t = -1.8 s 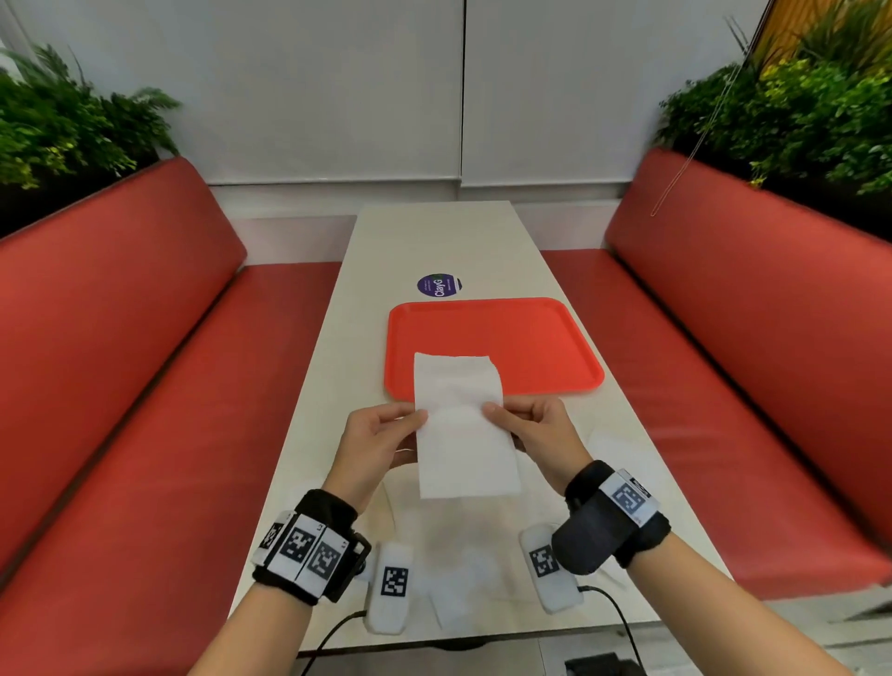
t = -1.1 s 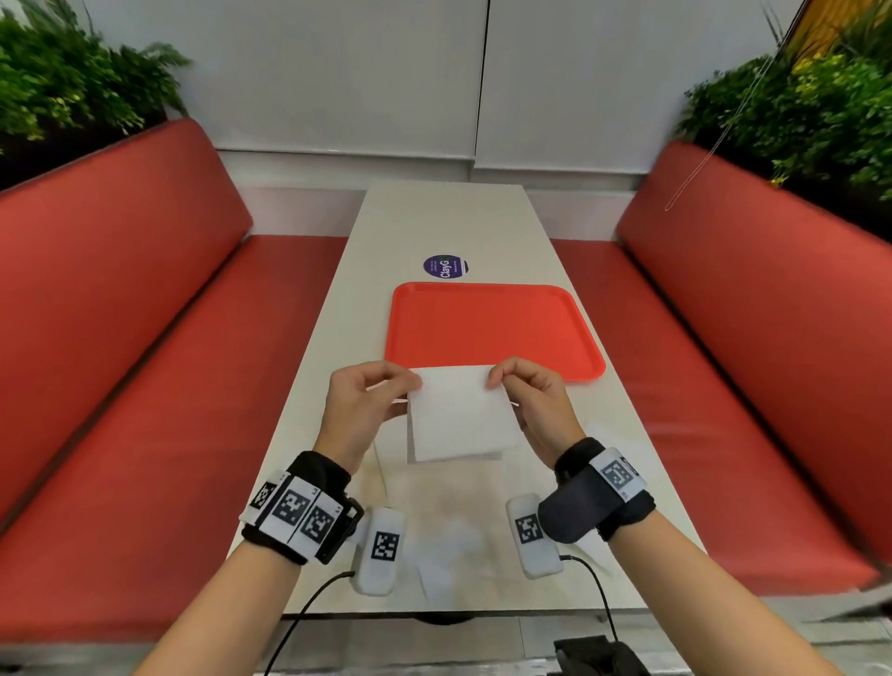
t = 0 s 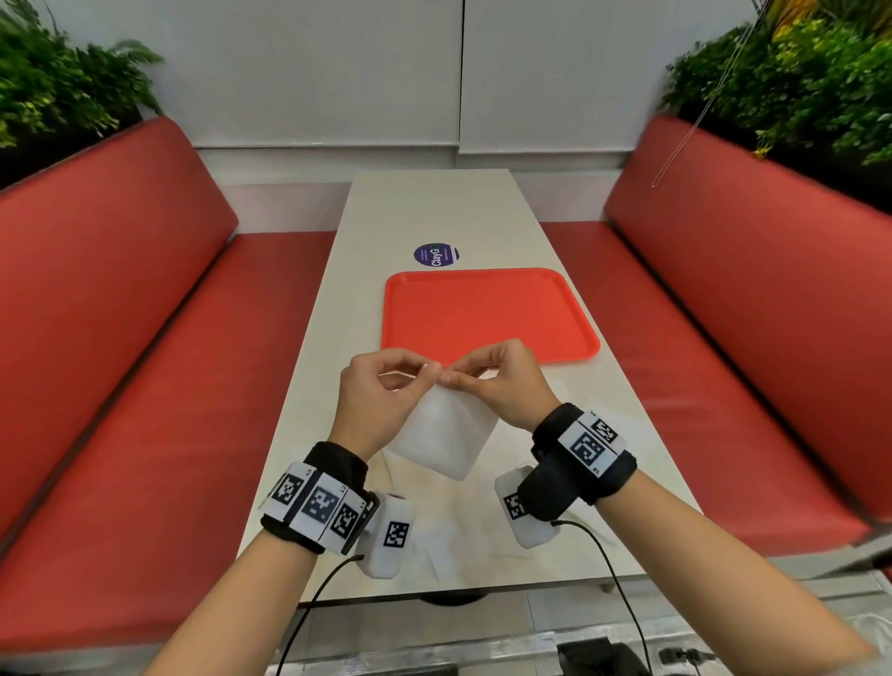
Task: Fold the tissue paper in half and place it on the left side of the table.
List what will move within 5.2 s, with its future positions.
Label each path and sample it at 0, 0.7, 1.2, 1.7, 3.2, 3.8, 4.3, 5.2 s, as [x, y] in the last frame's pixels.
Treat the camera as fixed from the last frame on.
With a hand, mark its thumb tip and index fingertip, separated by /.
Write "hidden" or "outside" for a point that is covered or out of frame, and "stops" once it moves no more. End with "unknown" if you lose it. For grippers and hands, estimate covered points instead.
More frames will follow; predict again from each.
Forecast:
white tissue paper: [443, 429] [318, 420] [306, 472] [311, 472] [311, 472] [311, 472] [311, 472] hidden
white tissue paper: hidden [488, 427] [488, 427] [488, 427] [472, 436] [462, 441] [433, 457] [324, 480]
left hand: [434, 368]/[433, 366] [319, 408]/[297, 383] [304, 497]/[309, 472] [468, 481]/[470, 456] [423, 406]/[435, 402] [448, 417]/[414, 419] [414, 399]/[412, 403] [309, 473]/[305, 454]
right hand: [438, 376]/[443, 377] [372, 428]/[394, 419] [350, 483]/[346, 467] [501, 451]/[520, 429] [514, 405]/[504, 403] [465, 404]/[464, 390] [451, 416]/[452, 412] [338, 475]/[343, 457]

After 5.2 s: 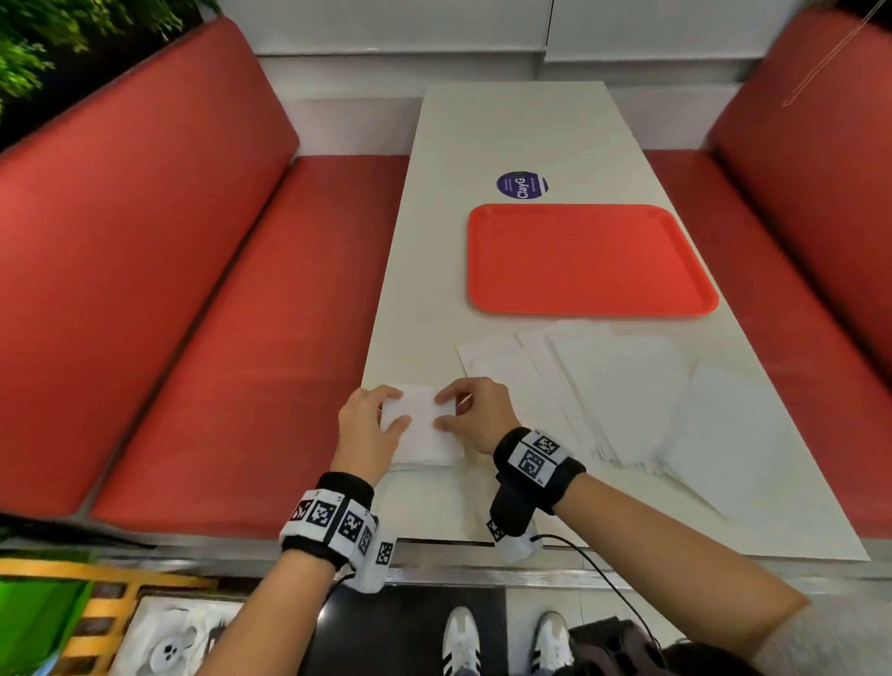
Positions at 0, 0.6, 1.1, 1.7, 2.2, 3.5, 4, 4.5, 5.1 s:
white tissue paper: [722, 436] [722, 436] [722, 436] [675, 430] [621, 398] [579, 359] [573, 327] [554, 365] [593, 300]
left hand: [407, 416]/[401, 397] [571, 409]/[572, 386] [717, 440]/[710, 401] [668, 392]/[654, 384] [617, 365]/[606, 344] [515, 320]/[541, 325] [545, 309]/[511, 285] [549, 347]/[530, 331] [561, 270]/[524, 298]
right hand: [435, 421]/[438, 402] [662, 429]/[671, 412] [736, 467]/[744, 441] [713, 427]/[722, 413] [665, 353]/[650, 392] [617, 325]/[626, 329] [647, 323]/[592, 285] [573, 387]/[572, 322] [599, 326]/[617, 285]

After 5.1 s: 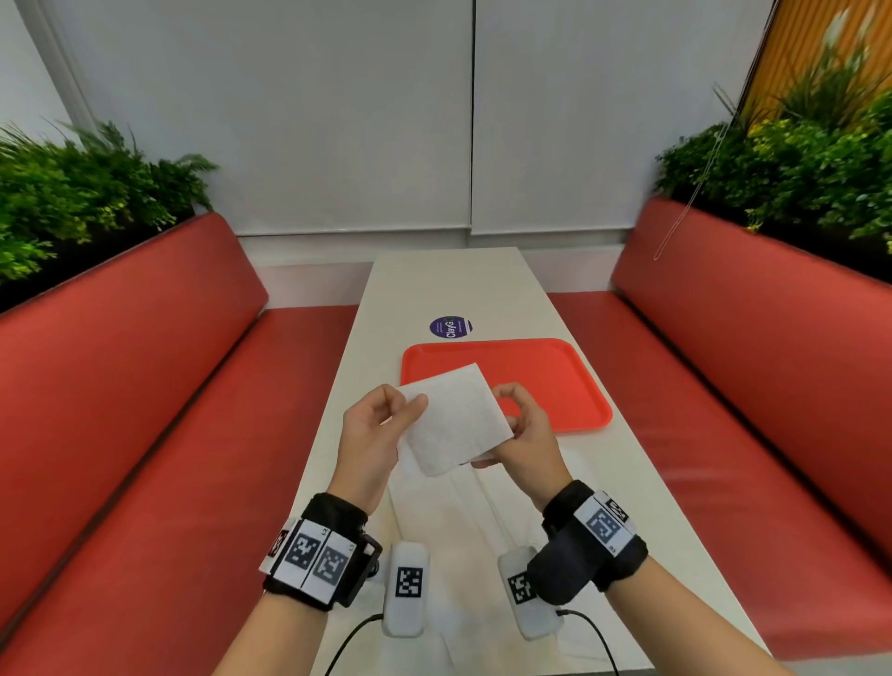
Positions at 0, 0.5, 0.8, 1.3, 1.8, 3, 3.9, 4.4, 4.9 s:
white tissue paper: [453, 418] [447, 421] [441, 420] [454, 458] [315, 471] [336, 530] [346, 498] stops
white tissue paper: hidden hidden hidden hidden hidden hidden [541, 514] [495, 490] [506, 518]
left hand: [425, 397]/[398, 421] [421, 404]/[408, 374] [418, 399]/[419, 379] [442, 429]/[432, 384] [293, 424]/[301, 429] [357, 591]/[375, 521] [530, 525]/[521, 491] [437, 455]/[444, 471] [367, 501]/[343, 470]
right hand: [471, 440]/[483, 406] [480, 407]/[485, 431] [476, 420]/[475, 429] [451, 406]/[453, 412] [399, 429]/[413, 437] [507, 522]/[516, 505] [537, 476]/[529, 444] [507, 499]/[515, 490] [513, 507]/[539, 474]

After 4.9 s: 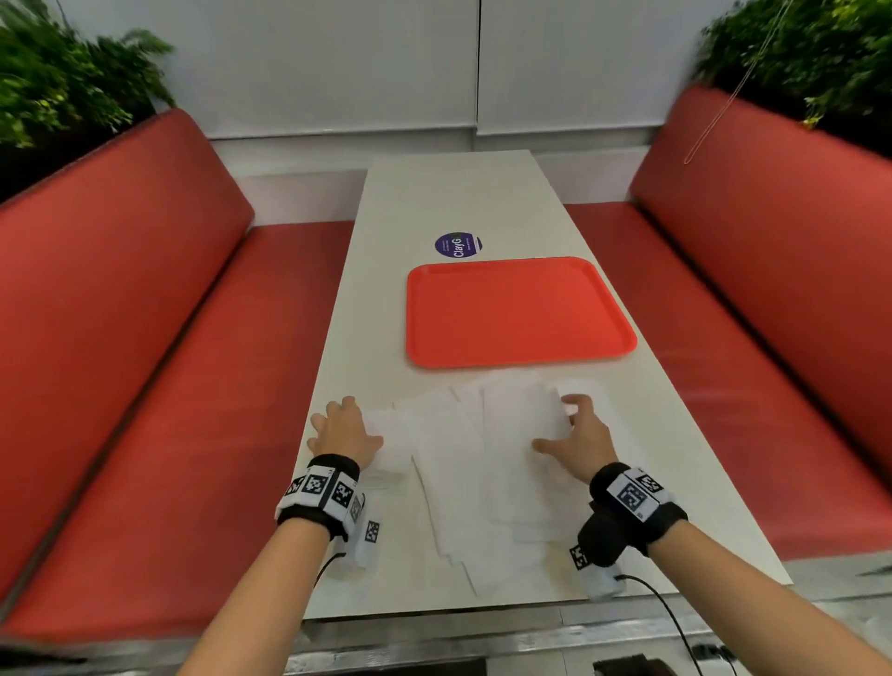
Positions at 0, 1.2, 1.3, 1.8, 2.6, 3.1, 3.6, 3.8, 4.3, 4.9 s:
white tissue paper: [527, 453] [529, 445] [529, 445] [529, 445] [512, 431] [483, 444] [472, 429] [472, 429] [478, 470] [394, 475]
left hand: [379, 435]/[351, 404] [368, 413]/[367, 393] [422, 425]/[423, 406] [513, 447]/[474, 426] [493, 414]/[491, 415] [450, 389]/[444, 417] [432, 396]/[428, 393] [434, 397]/[427, 392] [466, 425]/[431, 419] [369, 401]/[367, 404]
right hand: [533, 441]/[560, 406] [453, 434]/[457, 420] [504, 433]/[509, 417] [548, 451]/[561, 427] [531, 411]/[525, 410] [513, 391]/[515, 406] [487, 385]/[489, 385] [487, 387]/[491, 384] [453, 401]/[456, 407] [427, 419]/[433, 421]

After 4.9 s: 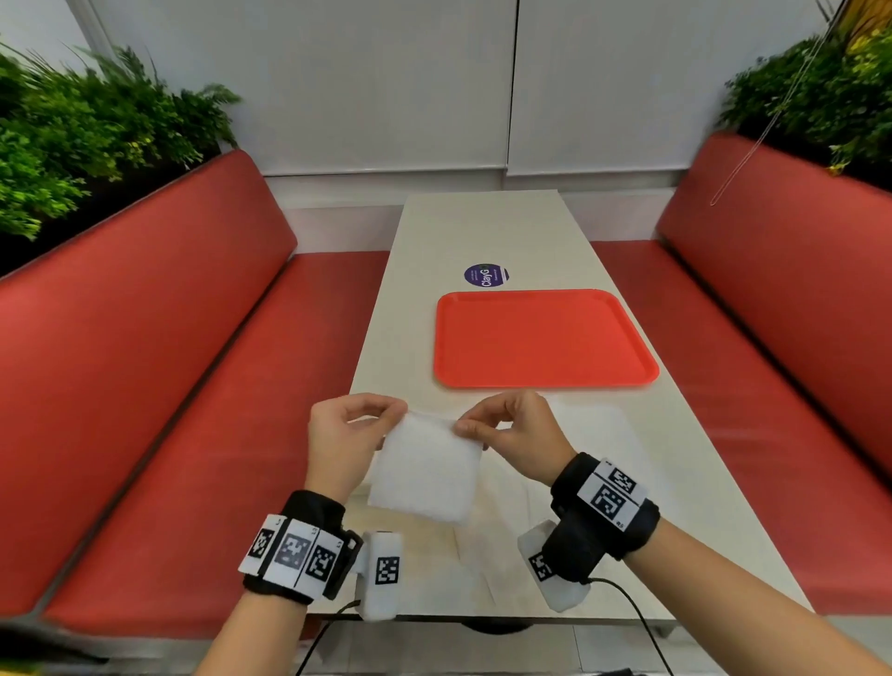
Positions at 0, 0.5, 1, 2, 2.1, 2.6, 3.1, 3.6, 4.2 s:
white tissue paper: [425, 467] [380, 452] [373, 447] [393, 430] [393, 430] [393, 430] [393, 430] [393, 430] hidden
white tissue paper: hidden hidden [568, 456] [554, 461] [553, 436] [537, 452] [520, 441] [519, 460] [396, 451]
left hand: [402, 407]/[400, 409] [364, 457]/[365, 439] [369, 452]/[370, 431] [526, 441]/[514, 435] [530, 423]/[526, 449] [502, 419]/[496, 420] [466, 413]/[479, 417] [490, 428]/[457, 430] [355, 456]/[354, 449]
right hand: [454, 426]/[459, 429] [398, 446]/[402, 438] [395, 451]/[403, 436] [551, 438]/[570, 402] [550, 417]/[563, 377] [551, 413]/[545, 420] [570, 424]/[558, 424] [486, 418]/[485, 419] [425, 440]/[451, 427]

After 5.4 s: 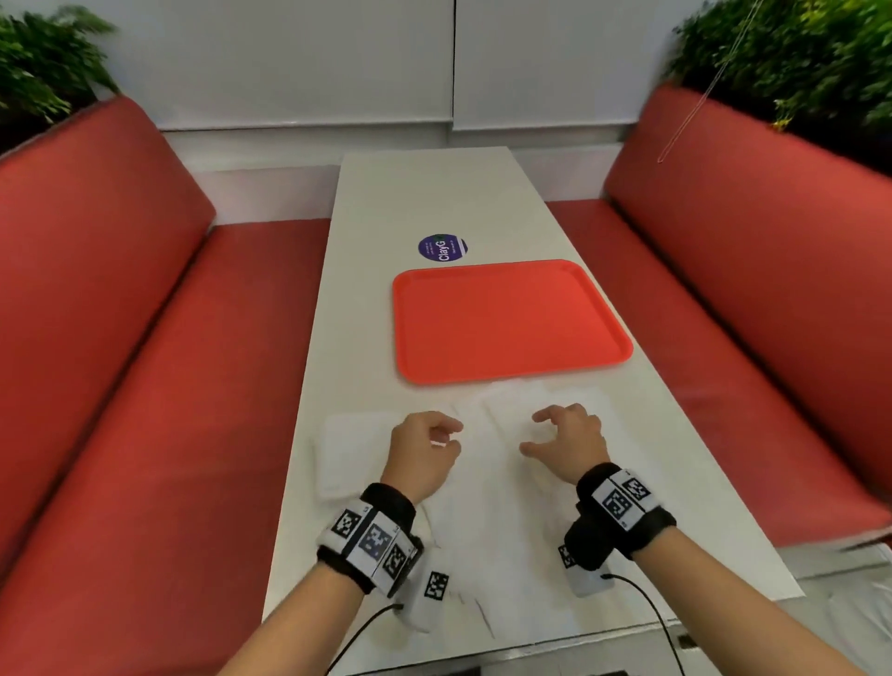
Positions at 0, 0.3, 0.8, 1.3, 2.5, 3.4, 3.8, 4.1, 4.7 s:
white tissue paper: [537, 453] [537, 453] [539, 462] [561, 413] [580, 369] [578, 425] [544, 419] [535, 437] [514, 489]
left hand: [452, 442]/[459, 429] [528, 470]/[508, 435] [521, 471]/[501, 442] [523, 426]/[520, 429] [586, 413]/[570, 415] [575, 376]/[547, 422] [515, 412]/[523, 396] [489, 417]/[517, 424] [499, 444]/[478, 470]
right hand: [521, 443]/[536, 418] [560, 450]/[594, 421] [569, 443]/[577, 442] [600, 407]/[617, 417] [598, 407]/[591, 423] [618, 392]/[598, 373] [583, 407]/[564, 385] [589, 406]/[601, 416] [512, 438]/[507, 430]

